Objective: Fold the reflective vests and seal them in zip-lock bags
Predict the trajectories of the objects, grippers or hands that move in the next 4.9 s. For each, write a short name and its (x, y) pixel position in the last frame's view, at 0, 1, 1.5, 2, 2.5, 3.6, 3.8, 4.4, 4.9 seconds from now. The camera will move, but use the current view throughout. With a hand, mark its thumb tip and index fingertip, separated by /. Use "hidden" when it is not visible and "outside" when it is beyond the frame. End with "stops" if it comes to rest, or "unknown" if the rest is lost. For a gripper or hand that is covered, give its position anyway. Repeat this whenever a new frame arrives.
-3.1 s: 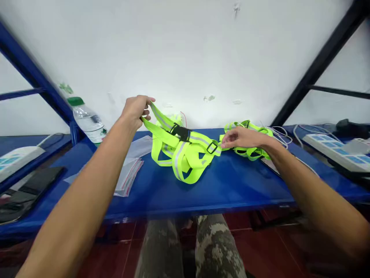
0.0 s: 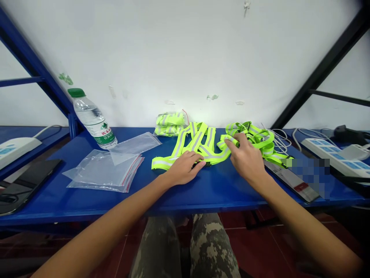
neon yellow reflective strap vest: (194, 147) (189, 147) (191, 143) (197, 140) (199, 141) (201, 146) (200, 146) (198, 145) (197, 146)
left hand: (205, 163)/(204, 163) (177, 171)/(177, 150) (180, 149)/(178, 131) (206, 158)/(205, 154) (205, 165)/(205, 156) (202, 150)/(196, 149) (200, 149)/(195, 152) (195, 150)/(196, 149) (190, 149)/(192, 147)
right hand: (233, 149)/(223, 141) (197, 167)/(192, 160) (199, 164)/(193, 160) (207, 163)/(203, 163) (208, 162)/(204, 160) (206, 158)/(204, 158) (207, 159)/(203, 155) (202, 168)/(197, 161) (195, 173)/(193, 155)

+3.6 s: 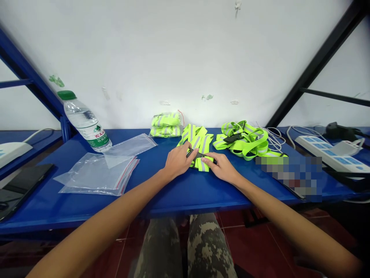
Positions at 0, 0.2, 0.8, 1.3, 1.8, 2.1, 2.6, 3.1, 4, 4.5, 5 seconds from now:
neon yellow reflective strap vest: (197, 147) (196, 146) (194, 146) (193, 146) (191, 144) (191, 141) (193, 144) (192, 144) (195, 149) stops
left hand: (198, 150)/(192, 150) (196, 149)/(192, 152) (191, 150)/(192, 149) (186, 149)/(189, 147) (189, 143)/(189, 146) (192, 153)/(191, 151) (193, 152)/(191, 152) (198, 154)/(191, 148) (192, 149)/(188, 148) (196, 149)/(193, 153) (196, 152)/(193, 155)
right hand: (202, 159)/(200, 159) (203, 159)/(199, 156) (198, 168)/(193, 161) (191, 174)/(189, 155) (189, 165)/(188, 157) (192, 163)/(192, 157) (194, 167)/(193, 155) (198, 157)/(196, 155) (198, 150)/(198, 149) (196, 150)/(191, 152) (196, 166)/(197, 160)

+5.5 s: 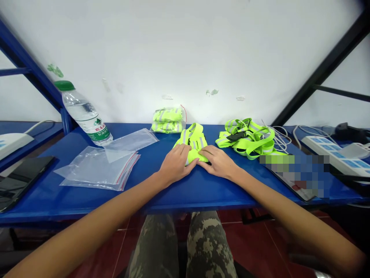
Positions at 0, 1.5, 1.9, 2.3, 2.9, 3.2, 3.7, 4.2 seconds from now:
neon yellow reflective strap vest: (192, 145) (190, 146) (189, 147) (194, 148) (194, 156) (192, 154) stops
left hand: (198, 160)/(192, 152) (186, 139)/(186, 135) (186, 136)/(184, 140) (189, 139)/(185, 145) (187, 141)/(188, 138) (188, 141)/(193, 136) (200, 145)/(196, 147) (199, 152)/(193, 139)
right hand: (198, 163)/(197, 156) (193, 151)/(194, 149) (192, 158)/(191, 149) (191, 148)/(193, 149) (195, 149)/(196, 153) (195, 166)/(191, 155) (196, 150)/(194, 143) (193, 140)/(193, 147)

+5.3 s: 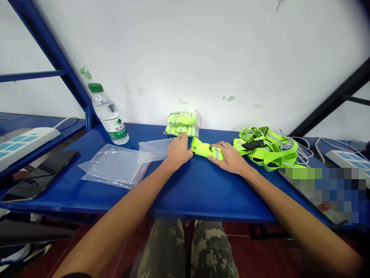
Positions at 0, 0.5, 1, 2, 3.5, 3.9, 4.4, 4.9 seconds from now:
neon yellow reflective strap vest: (206, 151) (209, 153) (208, 157) (208, 160) (212, 154) (210, 155) (211, 156) (213, 152)
clear zip-lock bag: (159, 150) (166, 144) (170, 140) (175, 142) (169, 144) (170, 145) (176, 144) (173, 144)
left hand: (190, 150)/(187, 141) (190, 150)/(193, 135) (192, 144)/(196, 135) (198, 147)/(204, 144) (189, 152)/(192, 154) (195, 157)/(197, 148) (196, 153)/(205, 143) (190, 147)/(200, 142)
right hand: (209, 158)/(210, 147) (212, 162)/(212, 151) (211, 167)/(210, 155) (210, 170)/(209, 156) (214, 163)/(213, 146) (213, 165)/(211, 149) (213, 165)/(210, 150) (216, 161)/(214, 145)

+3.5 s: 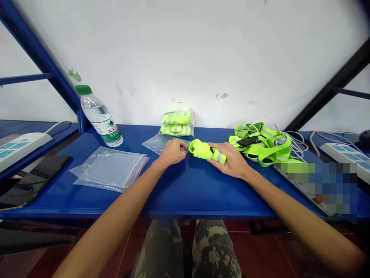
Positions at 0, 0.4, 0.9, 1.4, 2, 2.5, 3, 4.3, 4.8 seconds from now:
clear zip-lock bag: (162, 144) (164, 145) (169, 144) (167, 144) (174, 144) (180, 140) (181, 141) (196, 137) (202, 135)
left hand: (184, 151)/(187, 153) (190, 156)/(192, 148) (190, 152)/(200, 141) (185, 146)/(195, 141) (197, 160)/(205, 142) (203, 154)/(210, 147) (203, 152)/(207, 147) (210, 162)/(203, 153) (222, 170)/(207, 151)
right hand: (209, 161)/(207, 145) (208, 163)/(206, 148) (208, 164)/(204, 149) (211, 159)/(209, 144) (207, 163)/(205, 148) (204, 156)/(206, 148) (207, 152)/(209, 146) (214, 149)/(213, 145) (214, 149)/(219, 149)

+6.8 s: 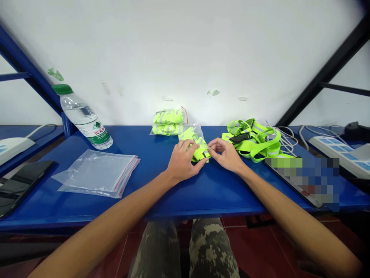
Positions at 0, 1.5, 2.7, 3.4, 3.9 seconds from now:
neon yellow reflective strap vest: (196, 144) (193, 136) (196, 137) stops
left hand: (206, 159)/(200, 149) (197, 152)/(197, 150) (200, 153)/(199, 153) (194, 157)/(197, 157) (190, 159)/(192, 157)
right hand: (207, 150)/(208, 148) (207, 152)/(208, 152) (206, 160)/(199, 158) (207, 159)/(202, 161) (209, 161)/(207, 161)

